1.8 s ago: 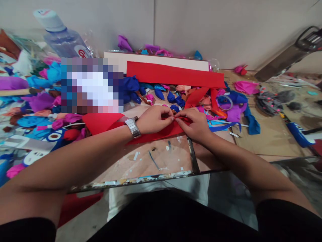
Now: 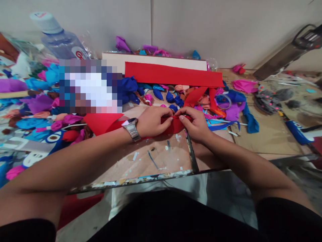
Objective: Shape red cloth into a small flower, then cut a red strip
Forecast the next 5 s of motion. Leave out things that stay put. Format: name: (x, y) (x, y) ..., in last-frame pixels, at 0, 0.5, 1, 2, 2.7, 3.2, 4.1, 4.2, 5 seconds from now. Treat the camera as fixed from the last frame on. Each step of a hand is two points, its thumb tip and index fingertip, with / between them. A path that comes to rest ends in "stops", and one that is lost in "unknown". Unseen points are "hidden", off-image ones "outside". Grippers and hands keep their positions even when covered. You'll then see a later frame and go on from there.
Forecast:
red cloth strip: (174, 127) (173, 129) (175, 126) (171, 123) (171, 123) (168, 122) (171, 130) stops
left hand: (171, 120)/(172, 120) (173, 121)/(172, 122) (173, 122)/(172, 121) (163, 116)/(166, 118) (165, 115)/(165, 116) (158, 109)/(156, 111) (170, 122)/(168, 126) (170, 122)/(167, 126) (169, 119)/(167, 126)
right hand: (179, 117)/(176, 117) (177, 119)/(176, 120) (178, 120)/(178, 122) (178, 117)/(179, 119) (179, 117)/(180, 119) (179, 117)/(179, 119) (175, 121)/(173, 120) stops

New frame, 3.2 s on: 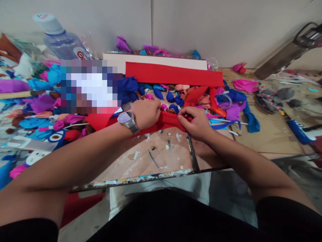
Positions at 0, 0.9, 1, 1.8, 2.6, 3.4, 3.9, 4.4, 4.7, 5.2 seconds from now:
red cloth strip: (169, 121) (171, 130) (171, 130) (170, 131) (170, 130) (174, 128) stops
left hand: (158, 109)/(157, 111) (171, 121)/(168, 125) (170, 121)/(168, 125) (170, 119)/(168, 125) (173, 119)/(170, 124) stops
right hand: (179, 116)/(180, 119) (176, 121)/(174, 120) (176, 121)/(173, 120) (176, 121)/(173, 121) (176, 121)/(174, 120) (177, 120)/(175, 120) stops

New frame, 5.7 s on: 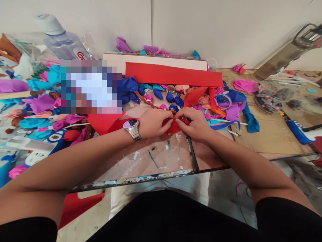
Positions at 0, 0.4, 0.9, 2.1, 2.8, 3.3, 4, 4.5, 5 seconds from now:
left hand: (171, 121)/(170, 121) (167, 119)/(168, 119) (165, 119)/(166, 120) (168, 123)/(166, 128) (171, 121)/(169, 125) (171, 118)/(169, 123) (171, 120)/(169, 124) stops

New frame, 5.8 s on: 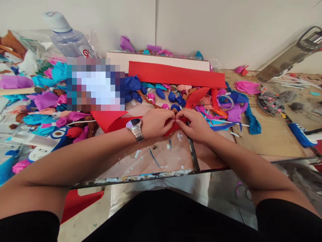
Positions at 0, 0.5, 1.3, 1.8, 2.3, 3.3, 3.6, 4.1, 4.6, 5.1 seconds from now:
left hand: (173, 121)/(171, 123) (173, 121)/(171, 123) (168, 119)/(170, 120) (165, 117)/(165, 118) (164, 117)/(165, 115) (161, 114)/(163, 115) (162, 114)/(162, 117) (163, 113)/(165, 115) (175, 121)/(173, 121) (174, 120)/(170, 122)
right hand: (178, 122)/(176, 122) (178, 120)/(177, 121) (181, 119)/(181, 121) (182, 118)/(183, 120) (185, 115)/(185, 116) (186, 115)/(185, 117) (186, 114)/(185, 116) (185, 114)/(185, 116) (180, 118)/(180, 120) (181, 119)/(181, 120)

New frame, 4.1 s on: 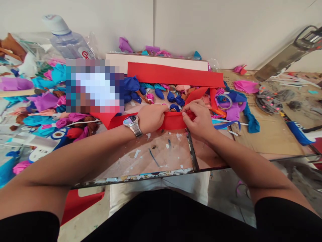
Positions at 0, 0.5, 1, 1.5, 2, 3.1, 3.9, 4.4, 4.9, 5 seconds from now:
red cloth strip: (173, 122) (176, 126) (175, 125) (175, 127) (175, 127) (175, 126) (173, 128) (171, 130) stops
left hand: (162, 113)/(164, 115) (174, 120)/(172, 121) (173, 119)/(170, 121) (173, 120)/(170, 122) (173, 120)/(171, 122) (172, 119)/(171, 123) (173, 121)/(168, 126) (170, 122)/(170, 127) (171, 121)/(171, 126) (174, 121)/(170, 126)
right hand: (184, 114)/(183, 116) (179, 118)/(179, 120) (180, 118)/(180, 119) (178, 121)/(176, 120) (178, 120)/(177, 121) (179, 121)/(177, 119) stops

